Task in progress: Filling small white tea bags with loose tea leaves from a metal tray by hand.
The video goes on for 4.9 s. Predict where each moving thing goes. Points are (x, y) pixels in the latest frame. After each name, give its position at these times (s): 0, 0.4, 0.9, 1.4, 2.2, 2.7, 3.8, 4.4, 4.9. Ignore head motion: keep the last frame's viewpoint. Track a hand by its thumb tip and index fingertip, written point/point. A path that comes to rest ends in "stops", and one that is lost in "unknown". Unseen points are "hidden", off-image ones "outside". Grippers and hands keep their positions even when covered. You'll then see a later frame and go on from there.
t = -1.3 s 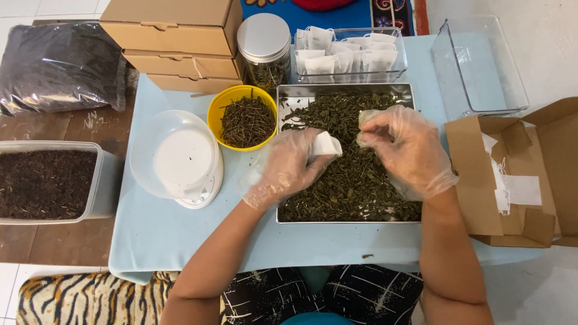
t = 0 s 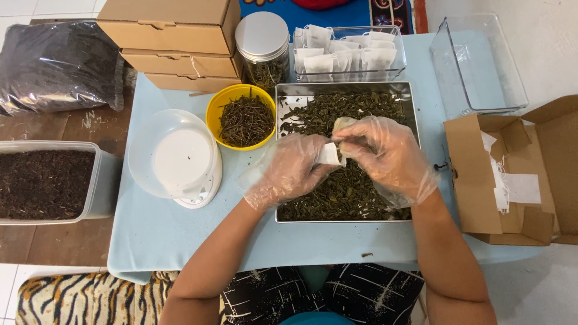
small white tea bag: (329, 154) (321, 145) (322, 146) (328, 151) (334, 135) (331, 137) (308, 126) (329, 143) (323, 142)
left hand: (333, 161)/(330, 152) (330, 154)/(324, 144) (328, 156)/(322, 144) (322, 144)/(329, 138) (331, 150)/(325, 139) (328, 150)/(325, 132) (322, 137)/(313, 119) (336, 149)/(337, 132) (333, 148)/(331, 128)
right hand: (341, 146)/(339, 135) (340, 143)/(343, 132) (329, 150)/(335, 141) (346, 146)/(338, 142) (345, 143)/(347, 137) (342, 144)/(347, 144) (362, 168)/(354, 171) (358, 139)/(356, 133) (346, 150)/(350, 135)

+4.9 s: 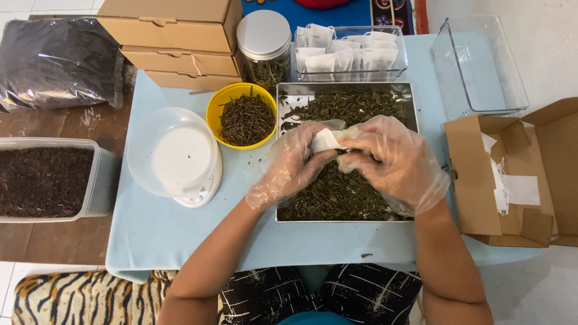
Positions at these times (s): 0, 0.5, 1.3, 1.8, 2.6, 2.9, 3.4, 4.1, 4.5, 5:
small white tea bag: (326, 141) (335, 138) (329, 141) (338, 137) (320, 135) (306, 133) (318, 138) (328, 145) (330, 147) (325, 145)
left hand: (336, 147)/(334, 127) (337, 153)/(337, 135) (332, 149)/(335, 135) (341, 153)/(335, 135) (334, 142)/(329, 133) (327, 137)/(314, 127) (338, 149)/(330, 141) (339, 149)/(331, 142) (340, 153)/(335, 140) (337, 154)/(331, 135)
right hand: (349, 150)/(353, 135) (357, 143)/(349, 136) (355, 146)/(347, 147) (354, 142)/(350, 135) (358, 141)/(348, 130) (358, 161)/(354, 161) (373, 131)/(368, 125) (356, 133)/(363, 130) (351, 136)/(351, 136) (341, 160)/(335, 145)

